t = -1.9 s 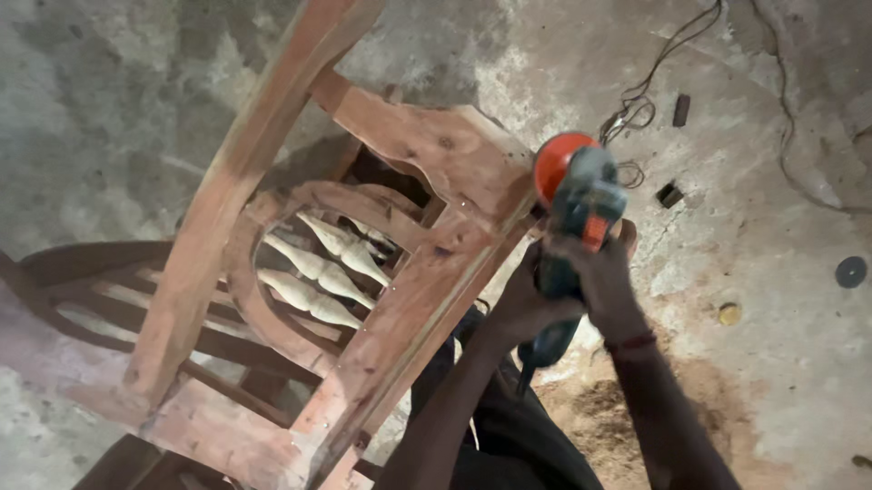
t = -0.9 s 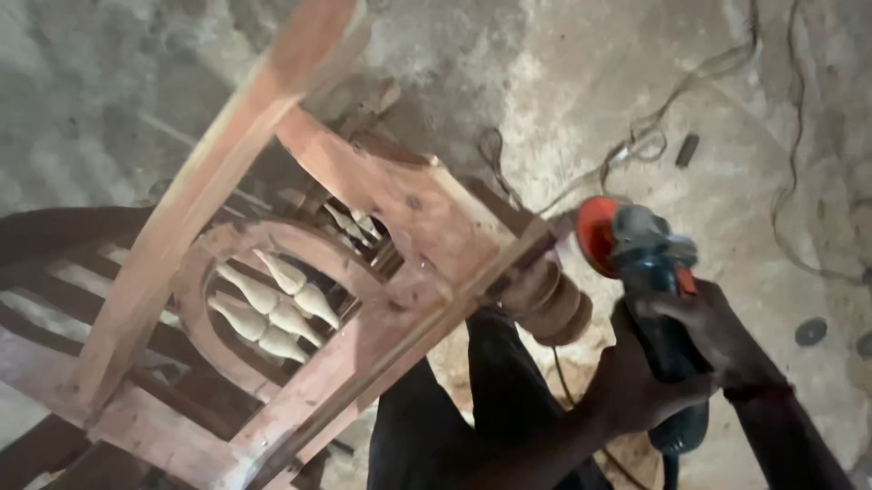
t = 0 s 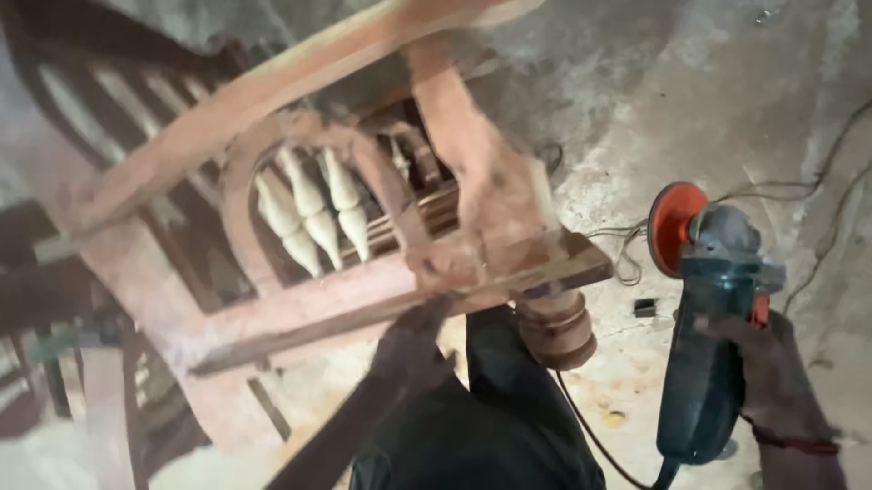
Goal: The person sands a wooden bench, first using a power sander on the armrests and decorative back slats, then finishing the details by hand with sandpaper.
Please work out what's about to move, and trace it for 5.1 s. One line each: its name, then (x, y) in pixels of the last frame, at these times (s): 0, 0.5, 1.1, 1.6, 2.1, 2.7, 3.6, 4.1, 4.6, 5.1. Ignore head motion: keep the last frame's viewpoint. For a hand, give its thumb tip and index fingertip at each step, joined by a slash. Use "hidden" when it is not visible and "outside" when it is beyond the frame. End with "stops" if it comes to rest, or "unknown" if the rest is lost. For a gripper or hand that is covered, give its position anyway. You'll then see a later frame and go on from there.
teal angle grinder with orange sanding disc: (711, 316) (604, 294) (246, 357) (275, 359) (185, 386) (178, 405) (361, 367) (388, 346) (255, 299) (101, 353)
left hand: (455, 354)/(450, 295) (405, 396)/(410, 383) (320, 411)/(322, 360) (336, 377)/(336, 344) (262, 380)/(256, 352) (235, 413)/(243, 370) (448, 372)/(430, 344) (476, 375)/(455, 331) (352, 374)/(317, 325) (164, 414)/(168, 356)
right hand: (706, 318)/(697, 303) (588, 312)/(595, 289) (242, 389)/(229, 333) (259, 399)/(235, 341) (160, 431)/(136, 374) (164, 449)/(138, 382) (350, 409)/(301, 354) (371, 392)/(350, 333) (230, 339)/(248, 311) (76, 387)/(97, 367)

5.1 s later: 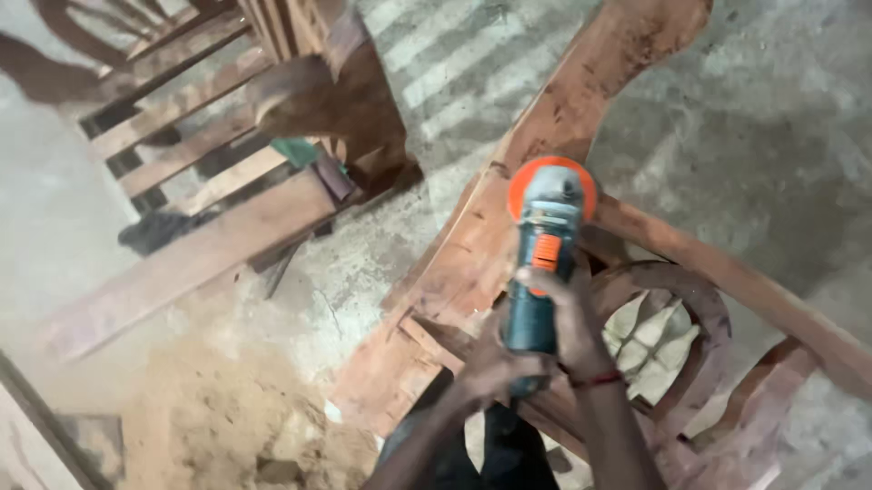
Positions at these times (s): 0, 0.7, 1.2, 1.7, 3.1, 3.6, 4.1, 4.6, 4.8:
teal angle grinder with orange sanding disc: (542, 265) (505, 238) (497, 233) (501, 232) (507, 237) (571, 232) (548, 245) stops
left hand: (549, 364)/(535, 303) (481, 322)/(490, 305) (475, 315)/(482, 291) (478, 312)/(483, 288) (487, 332)/(496, 288) (574, 303)/(584, 244) (563, 314)/(571, 267) (556, 318)/(569, 286) (559, 318)/(570, 290)
right hand: (525, 275)/(520, 265) (481, 242)/(503, 233) (470, 233)/(486, 223) (477, 231)/(494, 222) (479, 251)/(498, 238) (575, 244)/(575, 239) (550, 246)/(552, 256) stops

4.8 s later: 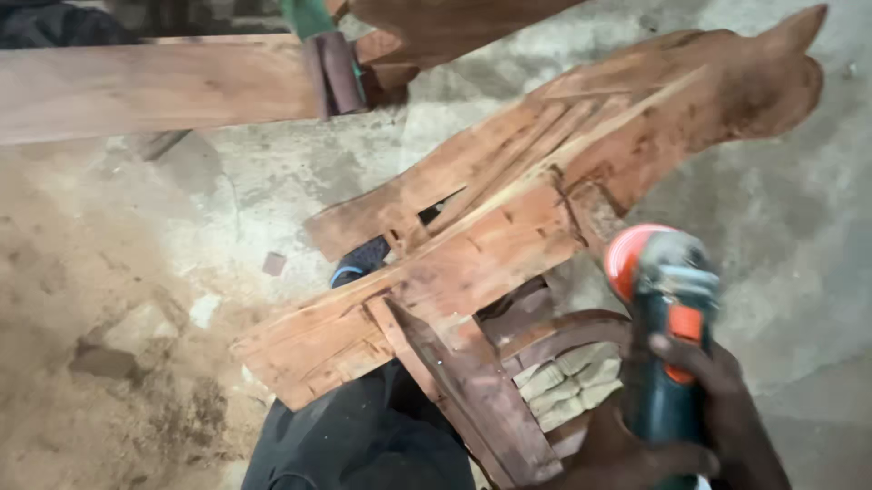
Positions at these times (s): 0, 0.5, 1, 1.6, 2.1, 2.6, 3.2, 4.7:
teal angle grinder with orange sanding disc: (669, 346) (683, 343) (663, 340) (667, 345) (738, 422) (628, 314) (715, 398) (736, 376)
left hand: (710, 463)/(691, 403) (711, 463)/(679, 405) (658, 448)/(639, 397) (634, 440)/(626, 407) outside/(702, 459) (602, 412)/(593, 383) (690, 484)/(679, 447) (702, 455)/(685, 426)
right hand: (662, 339)/(640, 339) (673, 335)/(650, 326) (679, 333)/(638, 317) (671, 358)/(662, 337) (727, 420)/(726, 415) (638, 334)/(636, 314) (697, 400)/(694, 389) (721, 369)/(714, 365)

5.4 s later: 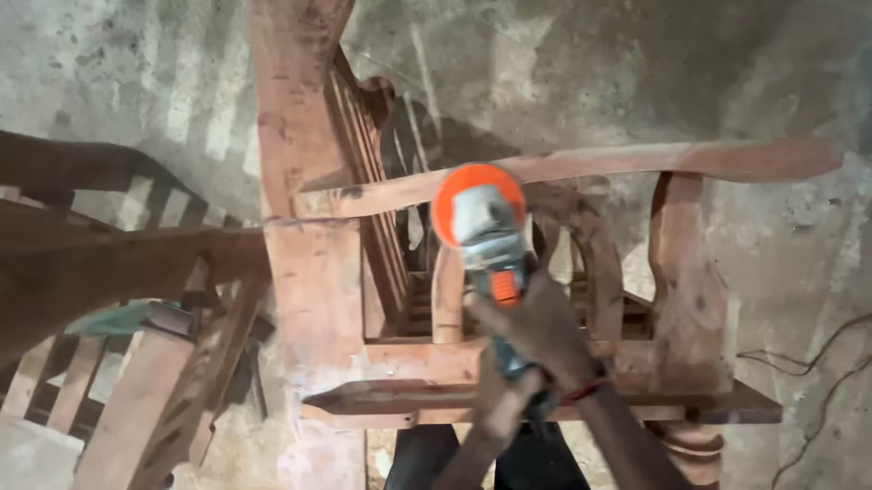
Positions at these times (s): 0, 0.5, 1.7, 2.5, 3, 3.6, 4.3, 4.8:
teal angle grinder with orange sanding disc: (499, 279) (673, 261) (636, 246) (618, 229) (662, 256) outside (722, 259) (740, 246)
left hand: (535, 371)/(537, 346) (700, 363)/(688, 343) (666, 352)/(658, 337) (647, 335)/(622, 313) (686, 360)/(665, 342) outside (686, 354)/(673, 313) (722, 338)/(706, 327)
right hand: (471, 300)/(488, 271) (656, 275)/(664, 259) (621, 264)/(631, 243) (627, 243)/(632, 232) (648, 271)/(658, 251) (863, 380)/outside (727, 275)/(732, 267) (732, 267)/(733, 253)

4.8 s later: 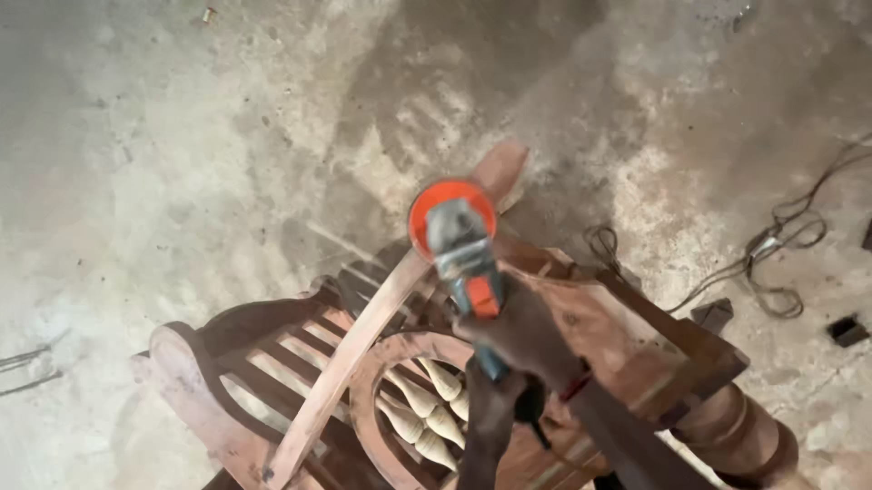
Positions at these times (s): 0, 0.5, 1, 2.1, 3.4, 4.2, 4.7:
teal angle grinder with orange sanding disc: (473, 282) (475, 279) (440, 312) outside (585, 262) (367, 432) outside
left hand: (526, 366)/(523, 354) (525, 360)/(520, 351) (488, 388)/(487, 372) outside (634, 393)/(597, 347) outside/(360, 474) outside
right hand: (467, 318)/(476, 289) (467, 315)/(479, 282) (420, 344)/(427, 322) outside (585, 257)/(577, 248) (364, 445)/(363, 425) outside

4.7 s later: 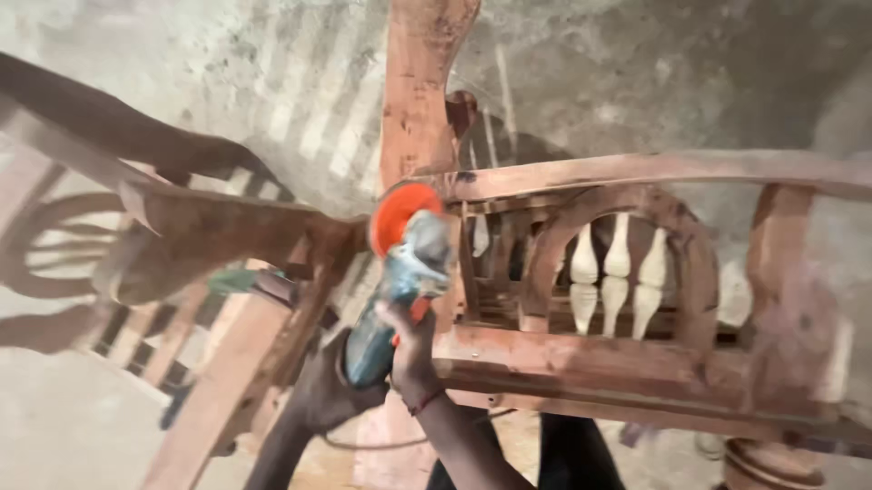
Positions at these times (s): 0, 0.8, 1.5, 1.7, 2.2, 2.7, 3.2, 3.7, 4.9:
teal angle grinder with orange sanding disc: (402, 286) (448, 287) (478, 285) (504, 283) (457, 283) (525, 289) (527, 292) (627, 293) (549, 173)
left hand: (389, 387)/(374, 335) (530, 371)/(498, 324) (549, 401)/(531, 334) (567, 408)/(554, 337) (523, 378)/(518, 329) (565, 375)/(563, 321) (605, 370)/(573, 322) (667, 416)/(642, 345) (562, 185)/(611, 181)
right hand: (391, 307)/(396, 300) (424, 324)/(452, 267) (453, 333)/(490, 282) (461, 330)/(510, 289) (428, 323)/(461, 278) (501, 331)/(527, 292) (505, 339)/(524, 289) (604, 326)/(625, 299) (519, 160)/(561, 163)

